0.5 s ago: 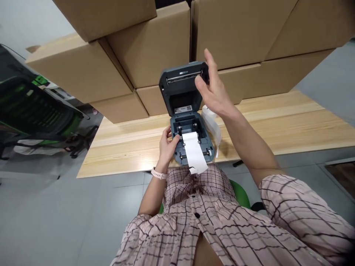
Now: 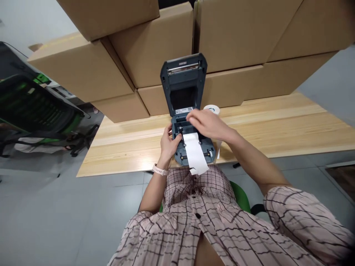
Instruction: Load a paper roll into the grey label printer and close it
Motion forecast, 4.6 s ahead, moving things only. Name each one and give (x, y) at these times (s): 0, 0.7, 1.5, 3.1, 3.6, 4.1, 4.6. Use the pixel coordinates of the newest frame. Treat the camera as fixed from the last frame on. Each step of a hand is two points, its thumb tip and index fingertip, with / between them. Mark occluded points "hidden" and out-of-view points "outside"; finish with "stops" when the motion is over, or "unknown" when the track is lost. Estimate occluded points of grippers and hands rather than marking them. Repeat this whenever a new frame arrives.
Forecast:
small white paper roll: (191, 138) (251, 134) (229, 128) hidden hidden (229, 127) (229, 127)
large white label roll: (211, 112) (211, 112) (211, 112) (188, 133) (189, 132) stops
right hand: (191, 117)/(187, 118) (256, 130)/(246, 128) (227, 136)/(225, 123) (190, 142)/(181, 130) (186, 142)/(182, 131) (189, 160)/(183, 149) (186, 166)/(182, 153)

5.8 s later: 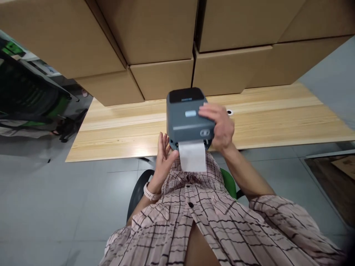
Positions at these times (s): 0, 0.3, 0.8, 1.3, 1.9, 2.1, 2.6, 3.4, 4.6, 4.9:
grey label printer's hinged lid: (187, 115) (188, 121) (188, 122) (188, 123) (187, 122) (187, 122) (188, 122) (185, 68) (183, 58) (183, 58)
large white label roll: (186, 116) (186, 116) (186, 116) (186, 116) (186, 116) (186, 116) (186, 116) (186, 116) (212, 103) (222, 92)
left hand: (177, 148)/(160, 130) (176, 132)/(162, 117) (182, 135)/(164, 116) (185, 160)/(183, 160) (176, 155)/(179, 166) (162, 149)/(168, 151) (170, 139)/(164, 125) (166, 114)/(163, 106) (172, 125)/(174, 116) (171, 126)/(174, 116)
right hand: (220, 126)/(197, 113) (215, 139)/(196, 129) (211, 142)/(194, 129) (214, 139)/(197, 133) (195, 134)/(187, 130) (190, 139)/(187, 132) (216, 137)/(211, 117) (208, 37)/(205, 17) (214, 118)/(191, 91) (218, 99)/(216, 81)

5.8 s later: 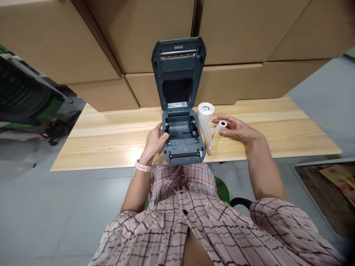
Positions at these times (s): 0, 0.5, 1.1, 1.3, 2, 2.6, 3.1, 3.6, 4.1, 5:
grey label printer's hinged lid: (178, 72) (178, 72) (178, 72) (178, 72) (178, 72) (178, 72) (178, 72) (178, 72) (180, 74) (183, 131)
small white paper roll: (221, 126) (208, 144) (179, 136) stops
left hand: (166, 135)/(169, 124) (166, 135)/(168, 124) (167, 135)/(169, 123) (167, 135)/(169, 123) (169, 133)/(166, 122) (171, 131)/(166, 122) (173, 130)/(167, 123) (182, 146)/(162, 124) (184, 158)/(156, 133) (181, 147)/(161, 129)
right hand: (222, 131)/(217, 118) (214, 148)/(193, 141) (179, 145)/(174, 142) (183, 168)/(173, 147) (186, 160)/(172, 153) (189, 161)/(175, 156) (189, 162)/(175, 155) (196, 175)/(184, 163) (217, 21)/(186, 38) (200, 150)/(192, 144)

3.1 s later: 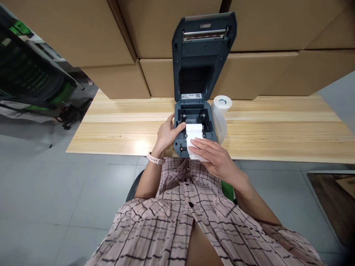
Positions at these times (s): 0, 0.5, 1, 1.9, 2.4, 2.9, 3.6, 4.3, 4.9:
grey label printer's hinged lid: (200, 55) (200, 55) (202, 60) (196, 124) (197, 125) (197, 125) (201, 113) (200, 58) (200, 58)
small white paper roll: (194, 129) (194, 129) (194, 129) (194, 129) (194, 129) (194, 129) (194, 129) (194, 129) (240, 128)
left hand: (185, 123)/(179, 114) (193, 139)/(174, 115) (195, 152)/(168, 124) (193, 140)/(173, 120) (197, 164)/(200, 184) (206, 164)/(199, 178) (172, 136)/(174, 127) (186, 124)/(178, 109) (180, 124)/(175, 103)
right hand: (199, 156)/(186, 148) (209, 170)/(197, 156) outside/(214, 15) (214, 145)/(206, 138) (215, 143)/(206, 138) (202, 146)/(197, 137) (226, 147)/(228, 113) (223, 73)/(215, 65) (240, 136)/(226, 128)

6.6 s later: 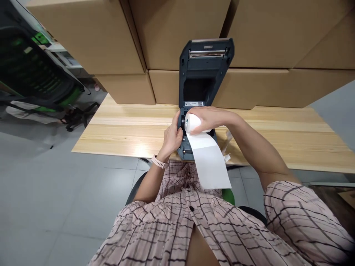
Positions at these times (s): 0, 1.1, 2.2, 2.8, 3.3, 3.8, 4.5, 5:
grey label printer's hinged lid: (204, 72) (204, 72) (204, 72) (202, 72) (199, 128) stops
left hand: (182, 128)/(179, 111) (182, 127)/(182, 113) (189, 142)/(181, 124) (194, 154)/(174, 132) (184, 153)/(167, 133) (187, 145)/(174, 129) (203, 171)/(201, 176) (168, 148)/(172, 157)
right hand: (190, 133)/(186, 120) (185, 167)/(183, 143) (195, 169)/(188, 152) (251, 37)/(219, 38) (217, 150)/(212, 137) (215, 150)/(210, 143) (215, 149)/(210, 143) (200, 144)/(197, 142)

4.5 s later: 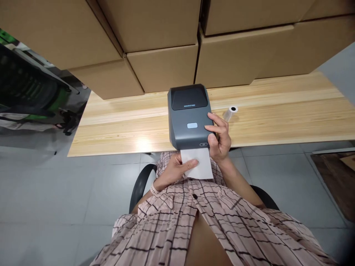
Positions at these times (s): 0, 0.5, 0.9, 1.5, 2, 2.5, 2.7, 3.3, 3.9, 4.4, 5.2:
grey label printer's hinged lid: (190, 117) (190, 115) (190, 117) (196, 78) (186, 42) (187, 45) stops
small white paper roll: (231, 112) (231, 112) (231, 112) (231, 112) (231, 112) (231, 112) (231, 112) (231, 112) (231, 112) (205, 115) (188, 121)
large white label roll: (188, 112) (188, 112) (188, 112) (188, 112) (188, 112) (187, 112) (194, 107) (223, 94) (213, 93) stops
left hand: (199, 159)/(198, 165) (161, 141)/(167, 150) (183, 145)/(167, 126) (155, 110)/(161, 97) (173, 119)/(170, 106) (173, 119)/(174, 111) (173, 119)/(175, 109) (173, 120)/(176, 109) (173, 121)/(174, 108) (173, 121)/(175, 109) (176, 116)/(172, 108)
right hand: (210, 136)/(204, 129) (193, 132)/(190, 130) (208, 138)/(208, 119) (224, 93)/(227, 46) (205, 13)/outside (180, 122)/(177, 106) (190, 120)/(175, 100) (219, 98)/(214, 74) (233, 111)/(229, 95) (209, 125)/(195, 116) (186, 126)/(175, 118)

